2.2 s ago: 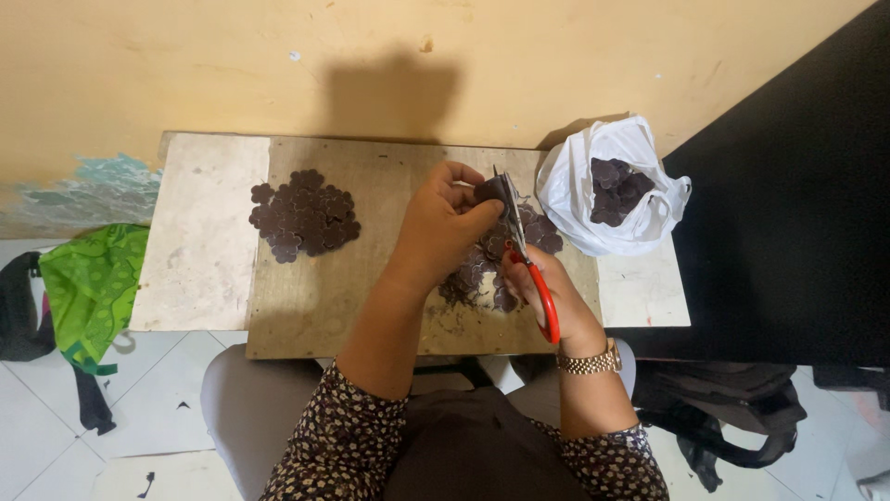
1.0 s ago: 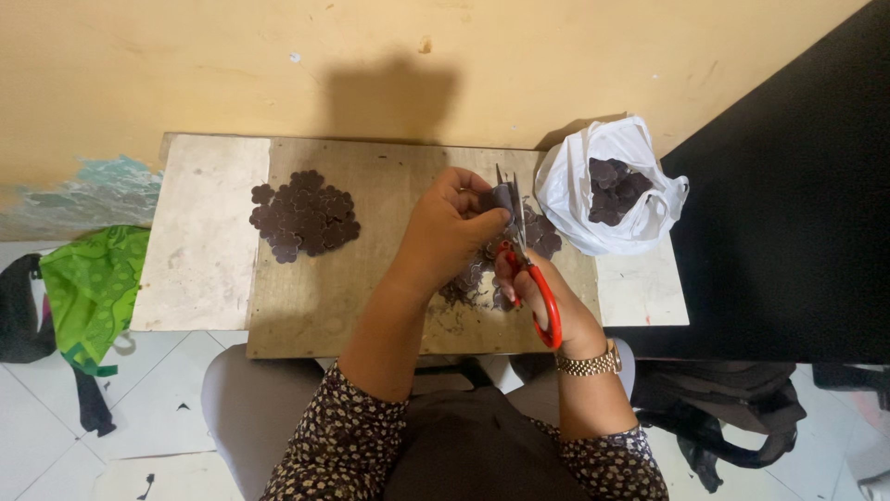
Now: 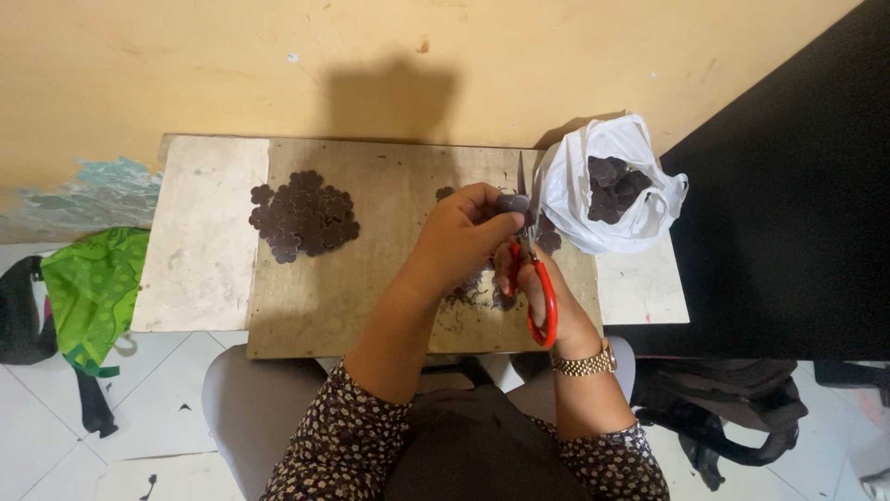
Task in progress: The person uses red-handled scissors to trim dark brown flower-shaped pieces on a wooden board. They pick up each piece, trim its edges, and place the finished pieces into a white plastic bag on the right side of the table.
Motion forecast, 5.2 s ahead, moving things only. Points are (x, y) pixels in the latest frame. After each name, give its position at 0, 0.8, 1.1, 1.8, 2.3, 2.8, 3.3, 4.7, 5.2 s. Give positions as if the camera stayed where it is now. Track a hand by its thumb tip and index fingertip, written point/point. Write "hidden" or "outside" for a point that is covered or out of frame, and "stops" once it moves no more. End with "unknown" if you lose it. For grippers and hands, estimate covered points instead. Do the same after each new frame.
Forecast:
dark brown flower-shaped piece: (513, 206) (509, 203) (507, 201) (502, 194) (493, 190) (490, 186) (487, 184) (487, 187) (488, 195)
left hand: (516, 218)/(520, 210) (514, 212)/(512, 213) (511, 209)/(512, 209) (507, 203)/(505, 205) (497, 196)/(500, 197) (495, 191)/(495, 196) (497, 189)/(496, 191) (494, 195)/(490, 189) (494, 206)/(485, 184)
right hand: (518, 266)/(505, 270) (518, 269)/(497, 264) (523, 261)/(501, 269) (518, 249)/(502, 269) (511, 250)/(501, 273) (509, 249)/(504, 274) (512, 251)/(505, 275) (508, 253)/(502, 274) (507, 265)/(501, 277)

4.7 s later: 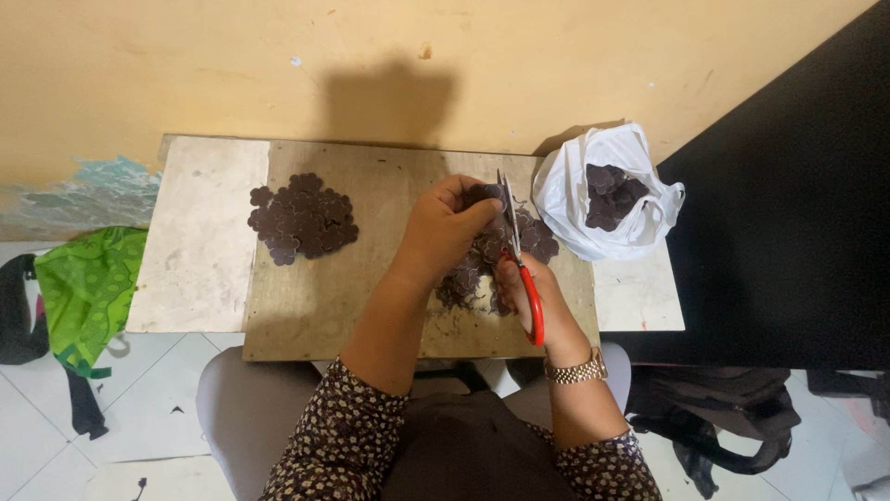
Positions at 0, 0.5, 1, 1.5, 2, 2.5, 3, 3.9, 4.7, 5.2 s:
red-handled scissors: (516, 256) (514, 257) (514, 258) (512, 258) (511, 265) (516, 264) (523, 265) (512, 274) stops
dark brown flower-shaped piece: (488, 196) (489, 203) (487, 203) (484, 200) (482, 209) (489, 206) (500, 202) (484, 215) (489, 219) (490, 219)
left hand: (495, 204)/(491, 198) (494, 214)/(486, 193) (494, 215)/(483, 192) (493, 211)/(483, 187) (486, 226)/(473, 193) (494, 222)/(476, 193) (501, 218)/(482, 192) (488, 230)/(458, 206) (490, 231)/(485, 227) (491, 232)/(483, 225)
right hand: (507, 261)/(501, 282) (506, 273)/(500, 284) (508, 270)/(501, 288) (507, 266)/(500, 285) (502, 286)/(502, 296) (513, 281)/(507, 297) (515, 285)/(500, 288) (506, 298)/(497, 300) (505, 309)/(473, 277) (507, 304)/(479, 290)

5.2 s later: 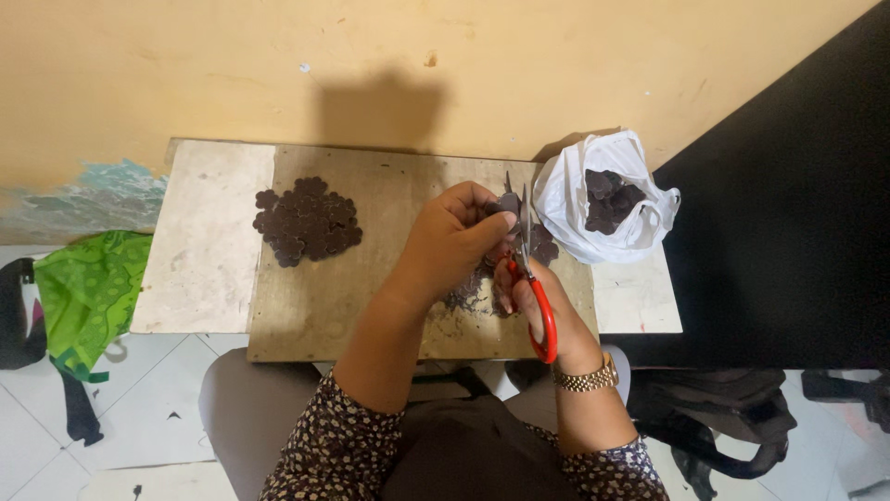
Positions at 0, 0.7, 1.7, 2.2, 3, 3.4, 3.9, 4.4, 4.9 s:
dark brown flower-shaped piece: (506, 207) (512, 213) (520, 219) (516, 222) (516, 220) (513, 214) (511, 211) (509, 208) (499, 210)
left hand: (507, 220)/(499, 213) (514, 224)/(509, 219) (517, 229)/(519, 228) (514, 226)/(515, 228) (511, 226)/(511, 226) (510, 221)/(510, 226) (509, 217)/(512, 217) (509, 211)/(510, 214) (498, 213)/(500, 213)
right hand: (524, 285)/(493, 276) (528, 289)/(491, 271) (530, 279)/(500, 266) (534, 288)/(495, 260) (527, 274)/(504, 284) stops

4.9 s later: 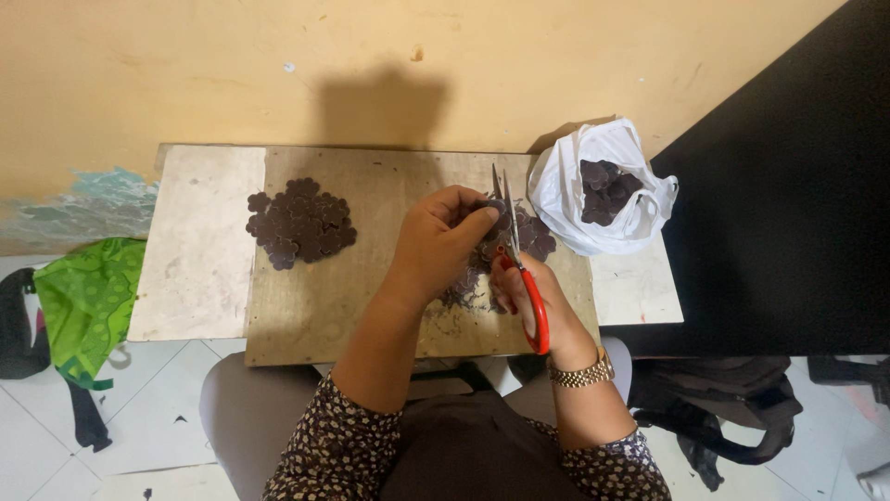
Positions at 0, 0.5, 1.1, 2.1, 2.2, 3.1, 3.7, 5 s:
left hand: (490, 212)/(492, 212) (484, 209)/(486, 211) (486, 206)/(488, 208) (499, 201)/(497, 201) (499, 202)/(497, 199) (497, 212)/(492, 185) (498, 211)/(489, 182) (501, 212)/(485, 175)

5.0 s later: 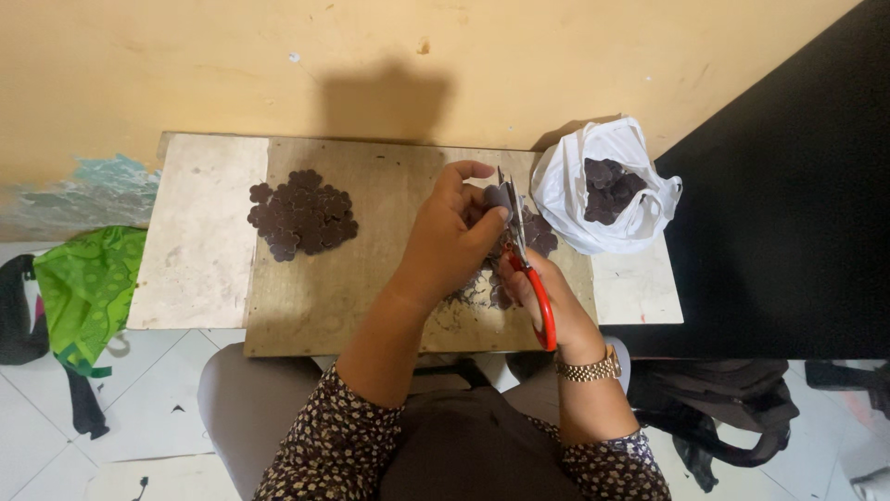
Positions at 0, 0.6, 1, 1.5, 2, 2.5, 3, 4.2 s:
dark brown flower-shaped piece: (498, 199) (506, 199) (508, 203) (505, 203) (508, 205) (515, 207) (512, 206) (501, 205)
left hand: (502, 213)/(487, 175) (510, 212)/(503, 210) (505, 215)/(504, 212) (503, 210)/(506, 208) (505, 210)/(506, 210) (516, 214)/(512, 216) (513, 212)/(510, 209) (500, 211)/(501, 213)
right hand: (512, 272)/(505, 280) (523, 277)/(493, 257) (527, 278)/(489, 247) (519, 278)/(493, 271) (519, 274)/(494, 271) (523, 267)/(495, 268) (523, 263)/(500, 274) (518, 270)/(504, 287)

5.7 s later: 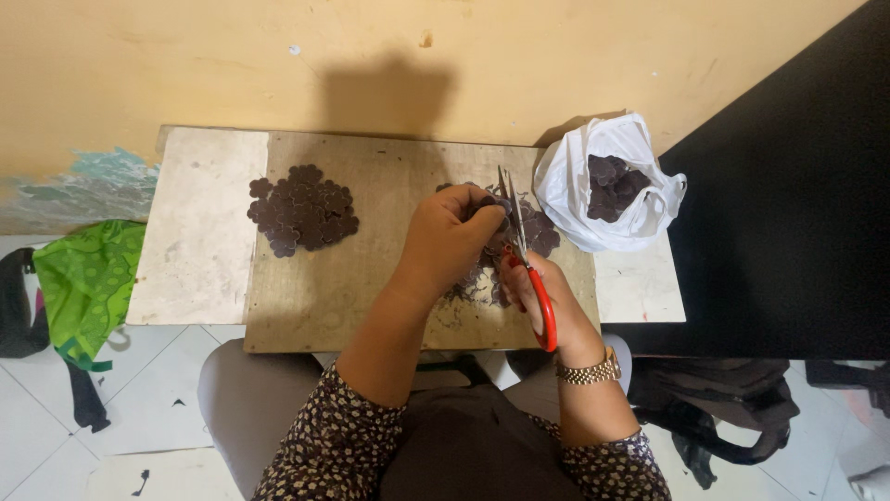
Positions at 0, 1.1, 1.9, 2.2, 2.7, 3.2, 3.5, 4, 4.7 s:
red-handled scissors: (521, 256) (519, 257) (519, 256) (521, 252) (519, 253) (504, 279) (506, 293) (524, 291) (552, 290)
dark brown flower-shaped piece: (491, 207) (487, 209) (487, 207) (487, 205) (497, 208) (473, 225) (362, 216) hidden hidden
left hand: (496, 211)/(499, 216) (498, 214)/(496, 215) (497, 212)/(495, 215) (497, 209)/(498, 211) (492, 220)/(508, 198) (477, 223)/(478, 217) (368, 206)/(365, 193) (363, 244)/(304, 217) (493, 314)/(477, 255)
right hand: (521, 270)/(508, 286) (519, 275)/(501, 285) (519, 273)/(506, 288) (513, 265)/(504, 279) (510, 263)/(503, 282) (483, 293)/(494, 297) (487, 309)/(501, 305) (503, 293)/(510, 285) (528, 282)/(533, 290)

